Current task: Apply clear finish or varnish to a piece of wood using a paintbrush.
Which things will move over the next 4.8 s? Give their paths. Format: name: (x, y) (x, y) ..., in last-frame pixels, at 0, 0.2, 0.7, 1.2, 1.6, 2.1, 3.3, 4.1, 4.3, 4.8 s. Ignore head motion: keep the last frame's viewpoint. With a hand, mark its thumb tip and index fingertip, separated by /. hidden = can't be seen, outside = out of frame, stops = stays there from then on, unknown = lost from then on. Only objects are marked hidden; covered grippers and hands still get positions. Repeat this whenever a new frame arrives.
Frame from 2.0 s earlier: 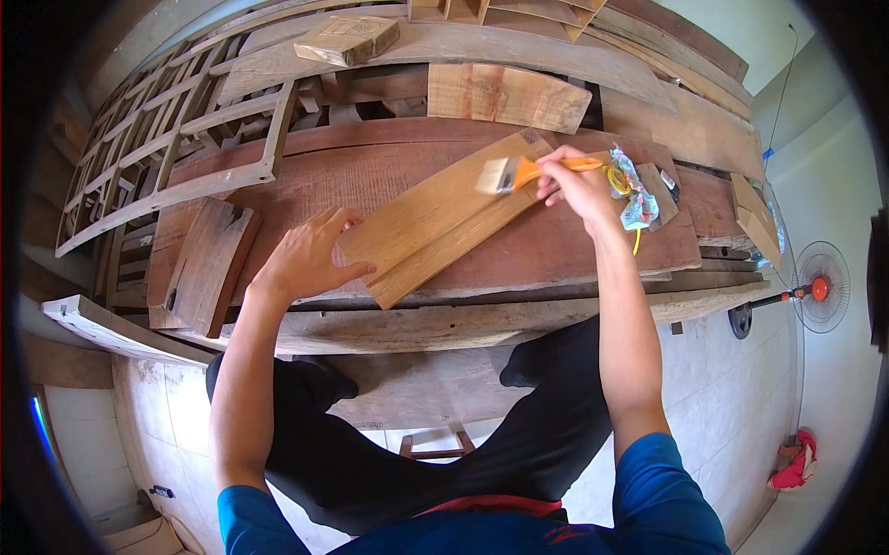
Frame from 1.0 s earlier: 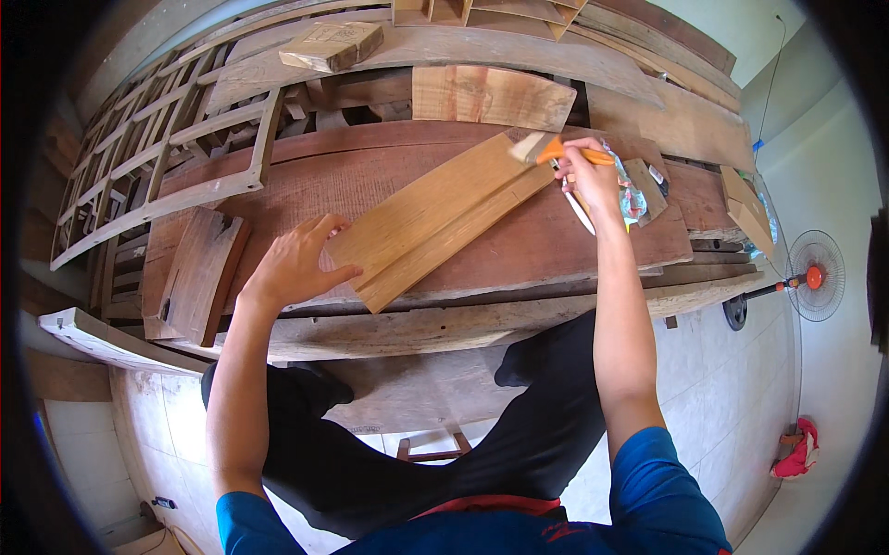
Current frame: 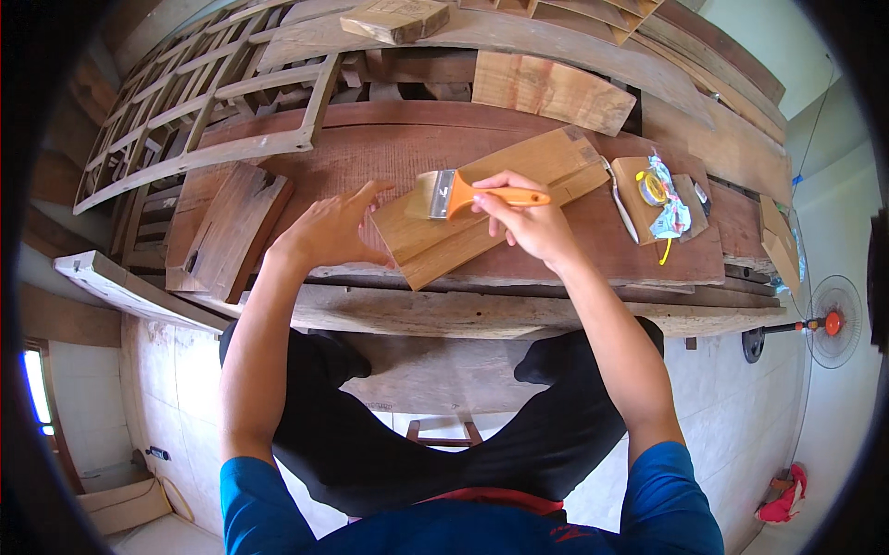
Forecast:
orange-handled paintbrush: (468, 196) (453, 209) (437, 216) (461, 202) (515, 181) (575, 151) (608, 170) (611, 177) (625, 170) (488, 238)
left hand: (387, 269)/(386, 188) (390, 276)/(388, 184) (393, 278)/(383, 184) (390, 278)/(387, 193) (398, 265)/(387, 199) (401, 264)/(385, 199) (400, 262)/(384, 200) (391, 241)/(389, 197) stops
right hand: (477, 203)/(470, 202) (461, 210)/(456, 207) (444, 222)/(436, 216) (473, 208)/(466, 206) (517, 185)/(513, 185) (583, 156)/(578, 154) (616, 163)/(611, 164) (604, 176)/(603, 179) (624, 163)/(631, 167) (482, 230)/(498, 238)

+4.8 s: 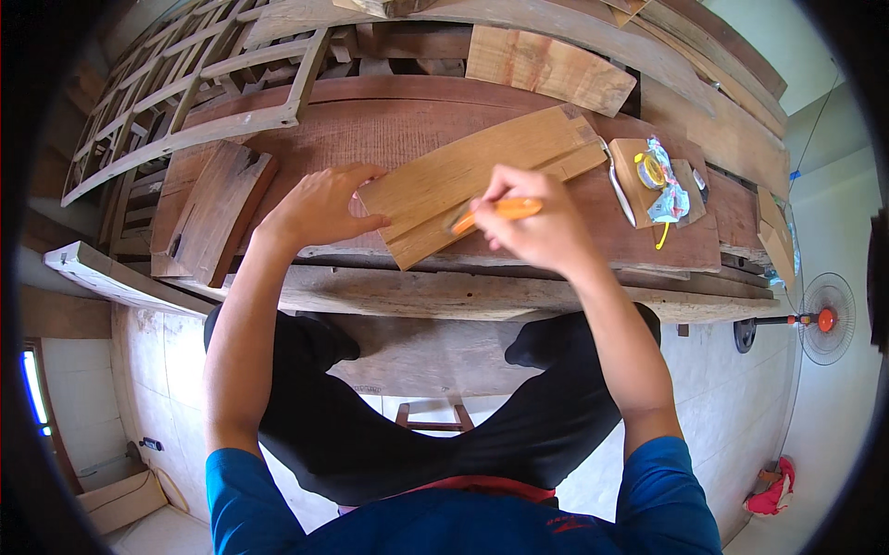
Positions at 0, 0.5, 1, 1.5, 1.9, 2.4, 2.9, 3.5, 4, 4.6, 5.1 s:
orange-handled paintbrush: (482, 215) (471, 230) (634, 156) (493, 197) (449, 237) (620, 142) (482, 202) (625, 143) (533, 168) (595, 146) (614, 124)
left hand: (381, 221)/(376, 173) (380, 222)/(376, 175) (379, 222)/(374, 174) (378, 222)/(372, 175) (381, 224)/(375, 176) (387, 238)/(379, 170) (389, 245)/(392, 165) (387, 249)/(392, 169) (385, 246)/(389, 169) (402, 272)/(410, 176) (406, 252)/(417, 185)
right hand: (476, 206)/(492, 215) (472, 231)/(476, 228) (631, 147)/(631, 154) (483, 181)/(492, 199) (447, 233)/(447, 234) (617, 141)/(620, 145) (479, 194)/(481, 202) (615, 142)/(624, 141) (530, 159)/(528, 167) (595, 142)/(593, 143) (622, 122)/(616, 119)

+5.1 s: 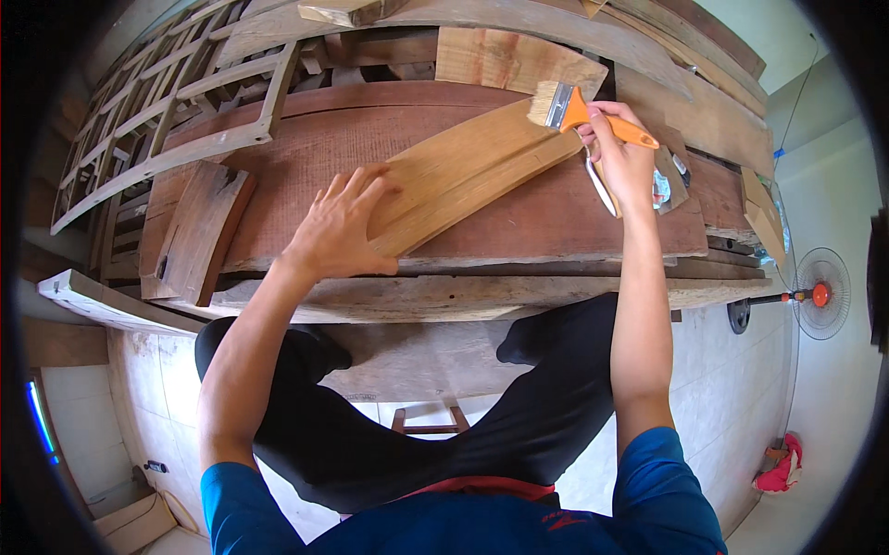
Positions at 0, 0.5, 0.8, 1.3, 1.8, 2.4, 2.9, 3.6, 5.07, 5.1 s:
orange-handled paintbrush: (583, 115) (475, 159) (439, 152) (396, 187) (393, 201) (613, 104) (447, 158) (584, 108) (586, 112) (595, 108)
light brown grooved wooden plank: (461, 173) (446, 131) (448, 125) (442, 128) (452, 128) (449, 131) (448, 131) stops
left hand: (383, 259)/(390, 192) (339, 180)/(349, 151) (336, 163)/(341, 150) (347, 196)/(346, 162) (344, 203)/(346, 168) (364, 199)/(365, 157) (363, 197)/(362, 156) stops
right hand: (591, 112)/(586, 109) (483, 161)/(479, 153) (437, 178)/(431, 155) (417, 200)/(402, 178) (415, 215)/(398, 188) (610, 116)/(611, 105) (457, 182)/(449, 154) (583, 120)/(582, 107) (586, 121)/(583, 108) (594, 119)/(593, 108)

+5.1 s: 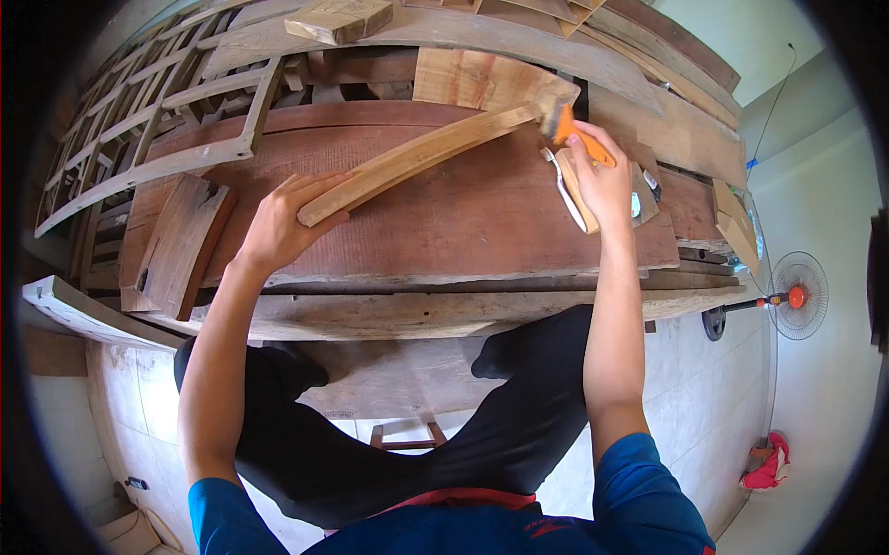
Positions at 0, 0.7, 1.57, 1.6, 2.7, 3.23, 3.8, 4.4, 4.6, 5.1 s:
orange-handled paintbrush: (569, 129) (404, 198) (559, 132) (566, 131) (396, 198) (557, 128) (448, 167) (515, 140) (583, 129) (384, 215)
right hand: (568, 140)/(568, 129) (422, 218)/(410, 199) (565, 135)/(561, 127) (569, 135)/(567, 127) (417, 209)/(401, 192) (561, 138)/(557, 125) (462, 179)/(447, 163) (529, 146)/(516, 137) (585, 138)/(582, 127) (405, 234)/(394, 216)

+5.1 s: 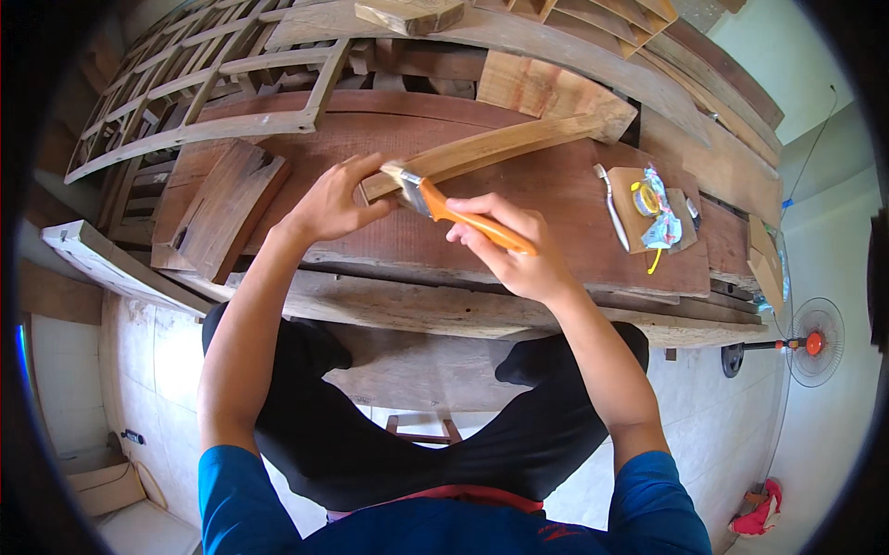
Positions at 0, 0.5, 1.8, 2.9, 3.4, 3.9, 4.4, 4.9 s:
orange-handled paintbrush: (446, 207) (620, 146) (529, 150) (579, 135) (532, 158) (563, 154) (611, 135) (569, 144)
light brown grooved wooden plank: (482, 151) (481, 150) (462, 161) (465, 149) (470, 155) (477, 160) (480, 163) (471, 167)
left hand: (388, 206)/(394, 161) (376, 200)/(388, 160) (381, 176)/(389, 146) (386, 185)/(392, 142) (378, 197)/(392, 147) (384, 211)/(404, 158) (388, 218)/(410, 167) (386, 217)/(408, 166)
right hand: (465, 229)/(456, 209) (615, 153)/(612, 145) (545, 164)/(528, 152) (585, 146)/(576, 135) (543, 170)/(531, 157) (592, 154)/(562, 148) (626, 138)/(608, 130) (600, 149)/(571, 140)

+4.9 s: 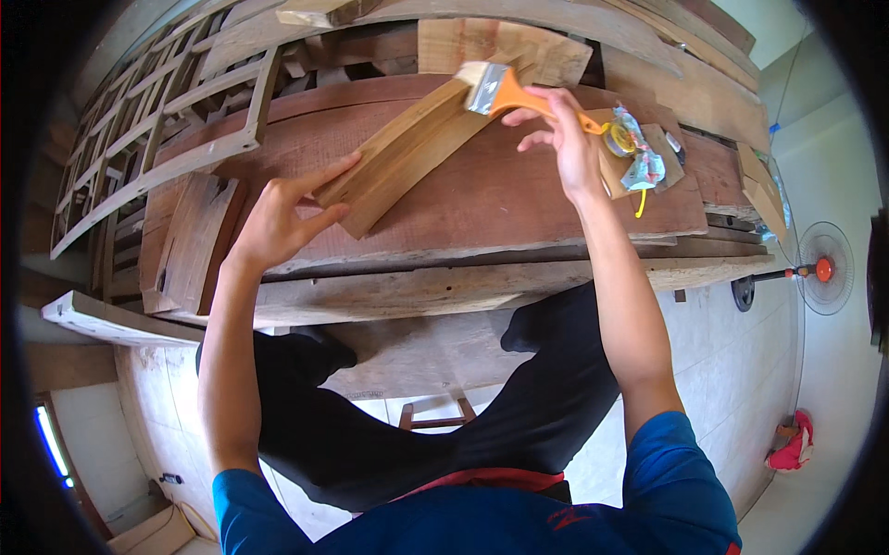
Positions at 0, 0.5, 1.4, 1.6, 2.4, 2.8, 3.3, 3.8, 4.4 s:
orange-handled paintbrush: (518, 96) (377, 214) (393, 199) (401, 176) (393, 182) (393, 209) (423, 176) (448, 121) (477, 119)
light brown grooved wooden plank: (417, 143) (418, 127) (413, 132) (412, 132) (414, 127) stops
left hand: (341, 213)/(352, 158) (307, 155)/(325, 132) (317, 159)/(330, 135) (318, 160)/(331, 133) (314, 159)/(325, 134) (323, 158)/(332, 135) (316, 159)/(327, 134) stops
right hand: (552, 94)/(520, 92) (397, 220)/(377, 207) (412, 214)/(397, 193) (418, 206)/(401, 182) (421, 214)/(402, 192) (422, 221)/(412, 206) (441, 177)/(427, 167) (464, 152)/(450, 136) (490, 132)/(478, 121)

